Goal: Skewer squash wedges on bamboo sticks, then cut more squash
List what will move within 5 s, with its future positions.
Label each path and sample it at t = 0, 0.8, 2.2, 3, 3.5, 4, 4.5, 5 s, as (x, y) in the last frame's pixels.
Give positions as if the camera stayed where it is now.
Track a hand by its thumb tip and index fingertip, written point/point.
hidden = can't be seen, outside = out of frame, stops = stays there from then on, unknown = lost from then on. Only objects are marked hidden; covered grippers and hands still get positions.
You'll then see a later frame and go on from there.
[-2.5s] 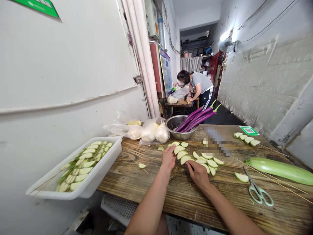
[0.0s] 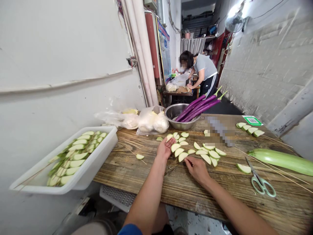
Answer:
small squash wedge: (169, 137) (171, 138) (172, 140) (173, 141) stops

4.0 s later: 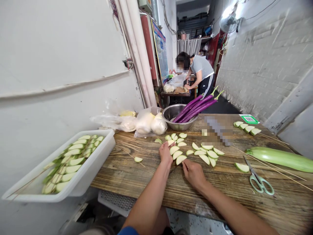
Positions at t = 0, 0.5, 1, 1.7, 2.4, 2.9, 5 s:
bamboo skewer loaded with squash wedges: (178, 155) (178, 155) (178, 155) (178, 154) (180, 150) (184, 147) hidden
small squash wedge: (171, 143) (172, 143) (172, 144) (173, 144) (175, 138) (179, 136) hidden
left hand: (168, 141)/(169, 141) (169, 142)/(170, 142) (170, 143)/(171, 142) (171, 143)/(172, 142) (167, 140)/(172, 140) (183, 145)/(183, 143) (95, 181)/(105, 165)
right hand: (184, 163)/(183, 166) (184, 164)/(184, 166) (185, 164)/(183, 166) (185, 164)/(184, 167) (186, 160)/(184, 160) (188, 157)/(186, 156) (183, 171)/(184, 173)

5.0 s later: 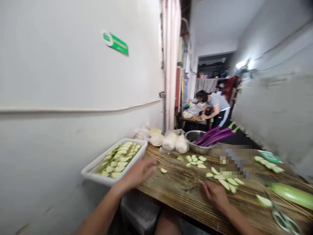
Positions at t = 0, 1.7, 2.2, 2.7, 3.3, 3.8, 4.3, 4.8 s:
large squash wedge: (264, 201) (264, 201) (264, 201) (264, 201) (264, 201) (263, 202) (229, 192) (229, 195)
thin bamboo skewer: (298, 211) (298, 211) hidden hidden hidden hidden hidden (307, 220)
right hand: (205, 187)/(205, 190) outside unknown

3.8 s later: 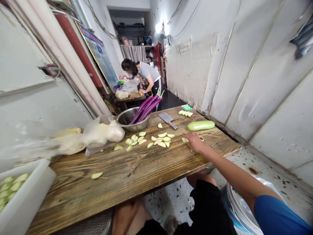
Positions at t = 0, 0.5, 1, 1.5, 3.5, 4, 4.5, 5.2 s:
large squash wedge: (185, 140) (165, 148) (166, 150) (166, 150) hidden (158, 145) (162, 146) (150, 140)
thin bamboo skewer: hidden hidden (203, 134) (195, 134) hidden hidden hidden (158, 137)
pile of squash wedges: (161, 140) (161, 140) (161, 140) (161, 140) (143, 143) stops
left hand: (135, 200)/(134, 202) (134, 202)/(132, 205) (138, 200)/(137, 202) (157, 209)/(164, 201) (158, 148)/(161, 147) (162, 146)/(157, 146) (162, 145)/(164, 142) (147, 136)/(152, 136)
right hand: (187, 143)/(184, 138) (168, 146)/(168, 140) (207, 138)/(206, 138) (205, 141)/(205, 140) unknown

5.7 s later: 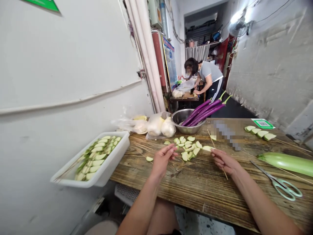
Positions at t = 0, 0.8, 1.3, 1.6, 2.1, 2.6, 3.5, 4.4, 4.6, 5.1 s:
large squash wedge: (208, 148) (207, 150) (202, 154) (203, 153) (180, 139) (183, 139) (181, 139) (186, 143) stops
thin bamboo skewer: (217, 153) (216, 154) (212, 155) (212, 153) (199, 158) (202, 157) (199, 169) (203, 175) stops
right hand: (211, 149)/(215, 155) (210, 150)/(214, 156) (208, 154)/(210, 158) (207, 153)/(208, 156) (201, 160)/(197, 156) (203, 160)/(199, 156) (190, 157)/(188, 154) (193, 157)/(188, 158) stops

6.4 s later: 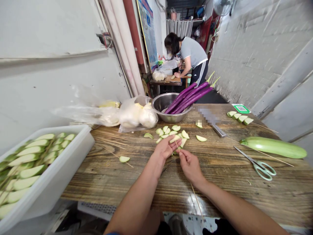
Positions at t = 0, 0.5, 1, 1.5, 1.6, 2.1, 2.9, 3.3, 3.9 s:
large squash wedge: (175, 139) (176, 140) (179, 141) (174, 136) (178, 139) (205, 130) (183, 142) (175, 151) (175, 152)
thin bamboo skewer: (189, 177) (189, 177) (189, 175) (186, 165) (189, 165) (205, 143) (189, 156) (182, 159) (182, 161)
pale green squash wedge: hidden hidden hidden hidden hidden (166, 132) (163, 128) (160, 131) (160, 132)
left hand: (174, 136)/(174, 136) (175, 137)/(175, 136) (179, 139)/(180, 138) (173, 134)/(171, 133) (178, 136)/(177, 136) (174, 134)/(173, 131) (164, 130)/(161, 128) (159, 129)/(158, 129) (159, 130)/(159, 130)
right hand: (180, 153)/(174, 151) (180, 152)/(175, 151) (181, 150)/(177, 153) (179, 150)/(176, 154) (182, 149)/(178, 153) (203, 133)/(199, 136) (184, 145)/(181, 150) (177, 155)/(176, 160) (177, 155)/(175, 161)

